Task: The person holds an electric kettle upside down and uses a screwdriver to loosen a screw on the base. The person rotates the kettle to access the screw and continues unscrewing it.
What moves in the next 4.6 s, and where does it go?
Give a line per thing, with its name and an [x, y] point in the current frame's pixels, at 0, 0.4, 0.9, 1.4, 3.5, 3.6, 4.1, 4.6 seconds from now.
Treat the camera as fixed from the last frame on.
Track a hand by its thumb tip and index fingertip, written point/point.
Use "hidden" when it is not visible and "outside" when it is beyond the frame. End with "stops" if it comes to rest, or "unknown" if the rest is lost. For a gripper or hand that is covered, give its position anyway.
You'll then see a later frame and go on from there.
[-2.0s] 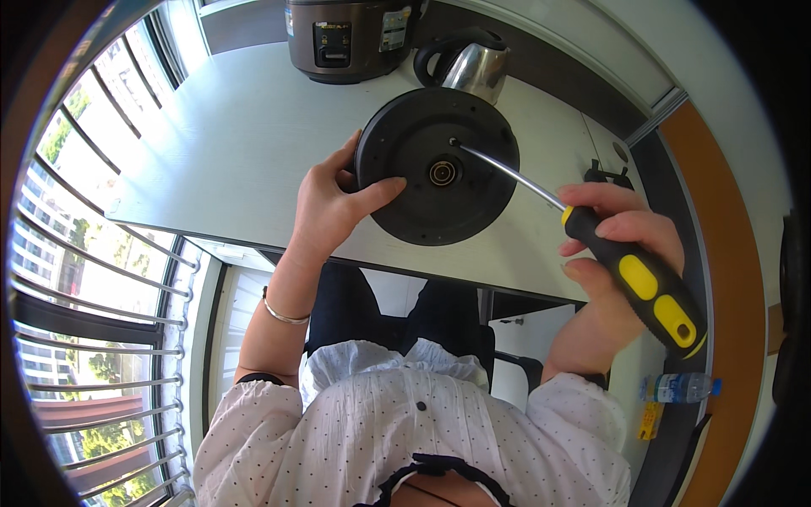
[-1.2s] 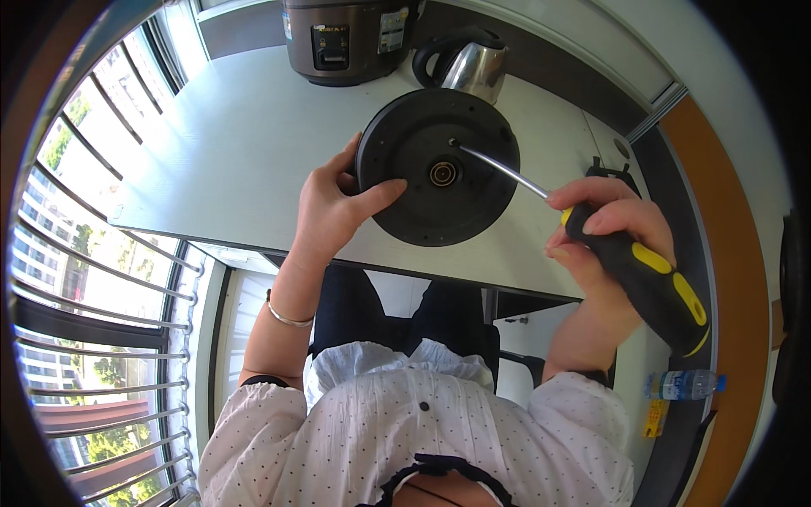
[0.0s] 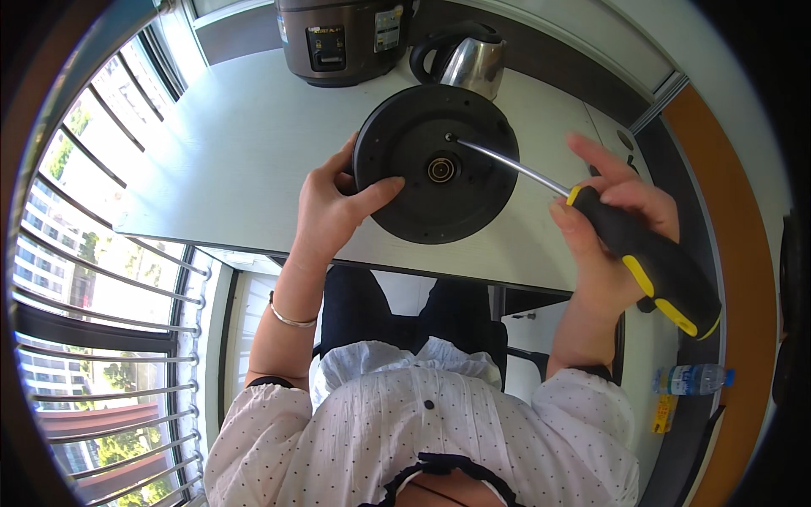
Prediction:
black and yellow screwdriver: [601, 215] [608, 222] [591, 235] [589, 237] [591, 237] [569, 245] [586, 233] [588, 240]
right hand: [541, 212]/[601, 191] [576, 221]/[593, 180] [533, 242]/[565, 195] [535, 228]/[562, 173] [536, 240]/[555, 204] [505, 251]/[540, 215] [558, 240]/[568, 220] [533, 244]/[555, 224]

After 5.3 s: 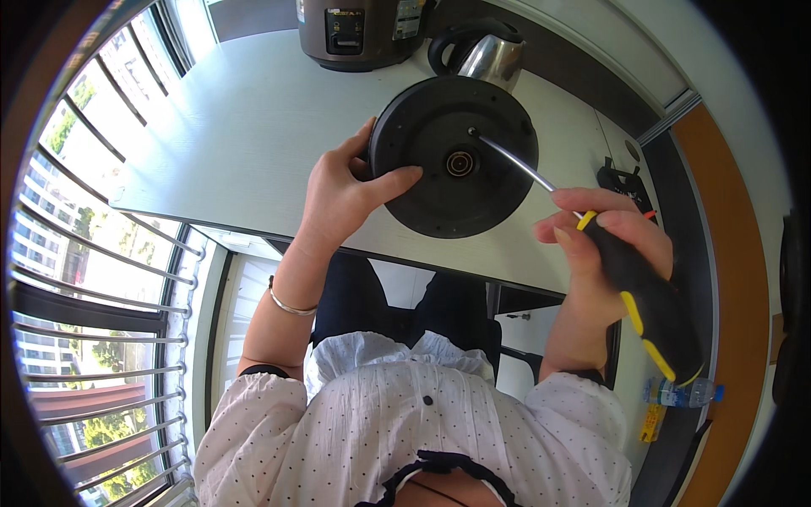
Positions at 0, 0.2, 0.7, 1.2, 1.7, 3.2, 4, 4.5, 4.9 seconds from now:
black and yellow screwdriver: [607, 245] [618, 224] [607, 244] [606, 249] [598, 250] [601, 247] [603, 248] [595, 258] [603, 255]
right hand: [556, 231]/[595, 207] [579, 224]/[617, 199] [558, 224]/[599, 211] [570, 242]/[596, 212] [549, 230]/[591, 217] [552, 235]/[597, 218] [563, 237]/[596, 208] [554, 255]/[586, 227] [562, 254]/[599, 230]

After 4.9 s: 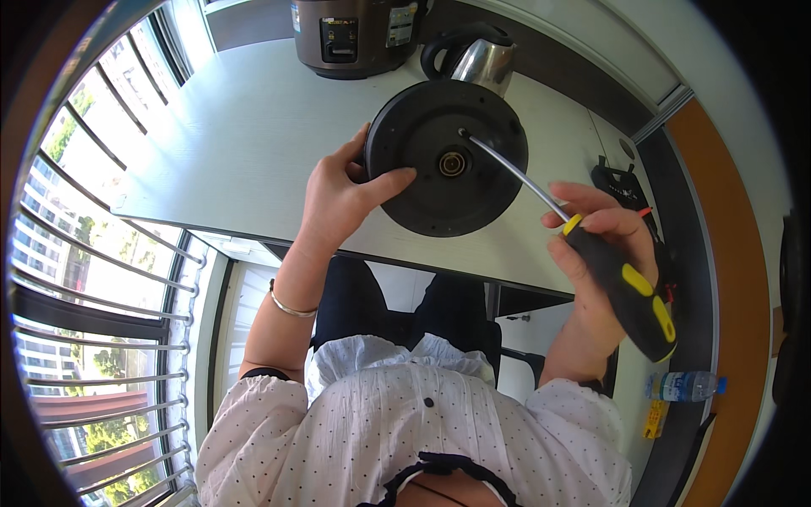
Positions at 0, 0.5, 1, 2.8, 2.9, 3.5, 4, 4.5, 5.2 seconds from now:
black and yellow screwdriver: [589, 245] [578, 250] [578, 251] [595, 257] [595, 254] [608, 228] [594, 237] [604, 241] [593, 261]
left hand: [406, 178]/[375, 136] [407, 178]/[375, 135] [405, 180]/[375, 137] [405, 181]/[377, 137] [406, 181]/[379, 136] [416, 183]/[380, 135] [414, 182]/[374, 135] [424, 191]/[378, 137] [415, 190]/[374, 136]
right hand: [549, 246]/[584, 220] [523, 235]/[575, 217] [527, 243]/[565, 222] [522, 240]/[567, 217] [522, 246]/[569, 224] [558, 218]/[606, 197] [564, 236]/[601, 214] [566, 233]/[602, 215] [576, 250]/[584, 222]

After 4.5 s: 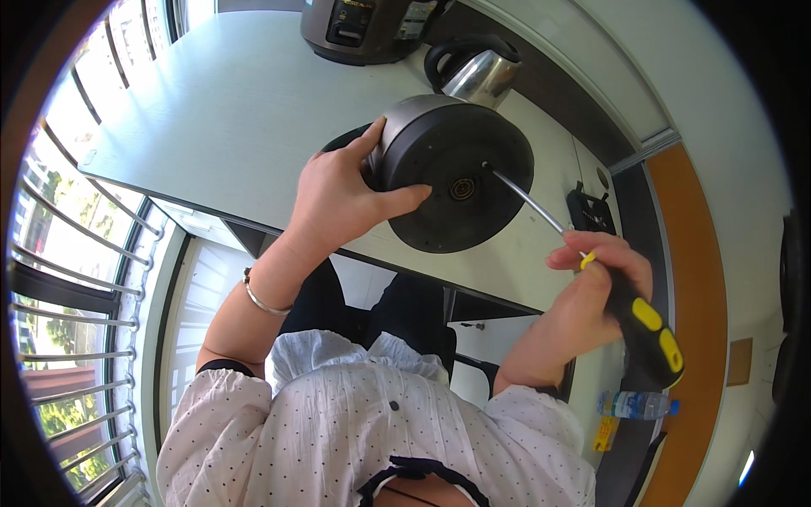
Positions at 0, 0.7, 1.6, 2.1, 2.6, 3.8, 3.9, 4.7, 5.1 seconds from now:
black and yellow screwdriver: [597, 271] [582, 288] [565, 296] [562, 297] [565, 296] [585, 269] [589, 272] [602, 261] [602, 257]
right hand: [562, 259]/[598, 248] [569, 276]/[578, 250] [538, 284]/[563, 276] [524, 279]/[555, 274] [529, 288]/[563, 267] [541, 270]/[583, 251] [546, 273]/[586, 252] [578, 257]/[606, 234] [562, 251]/[611, 235]

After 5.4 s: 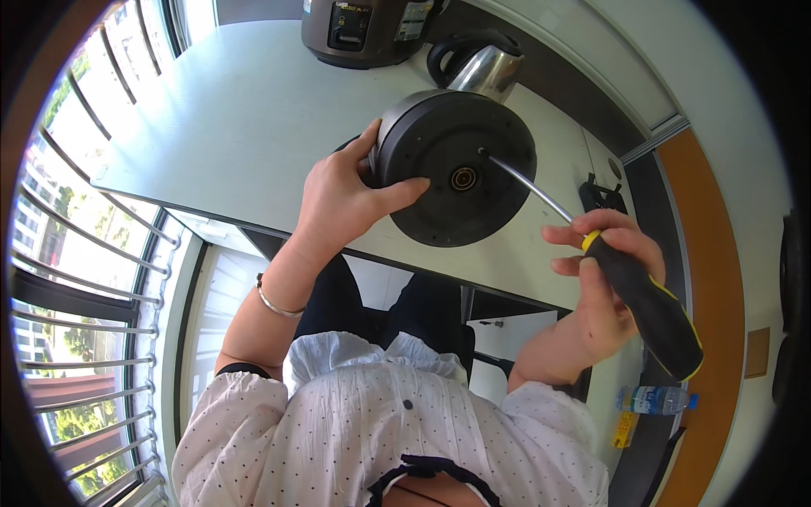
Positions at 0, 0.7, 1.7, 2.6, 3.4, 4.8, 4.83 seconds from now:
black and yellow screwdriver: [604, 255] [597, 255] [595, 261] [590, 264] [586, 267] [578, 271] [578, 270]
right hand: [572, 256]/[613, 234] [560, 250]/[614, 240] [561, 254]/[598, 231] [561, 264]/[583, 240] [550, 267]/[581, 243] [542, 271]/[573, 255] [544, 268]/[578, 251]

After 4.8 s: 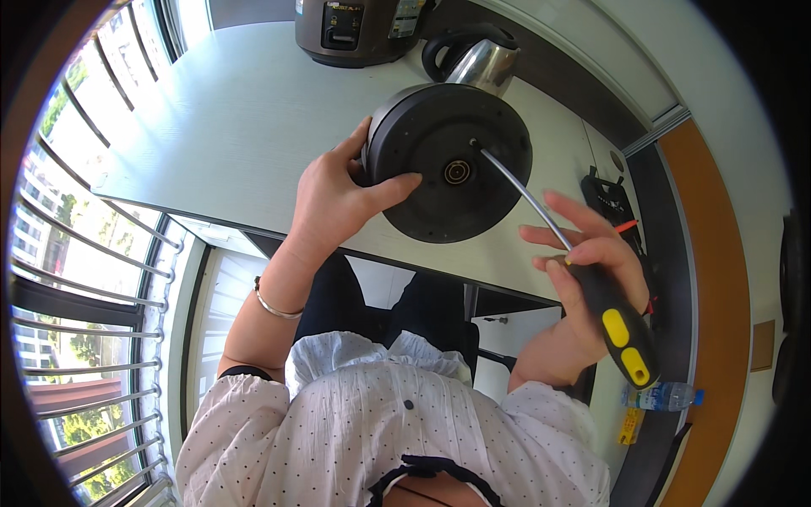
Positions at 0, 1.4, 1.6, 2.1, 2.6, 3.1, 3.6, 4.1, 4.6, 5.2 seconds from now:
black and yellow screwdriver: [580, 267] [601, 264] [606, 260] [578, 282] [578, 272] [597, 260] [594, 264] stops
right hand: [545, 266]/[580, 248] [559, 242]/[589, 227] [559, 253]/[590, 237] [525, 251]/[573, 244] [540, 267]/[568, 243] [560, 259]/[598, 245] [562, 250]/[609, 242] [568, 259]/[600, 247] [556, 250]/[605, 256] [552, 264]/[587, 242]

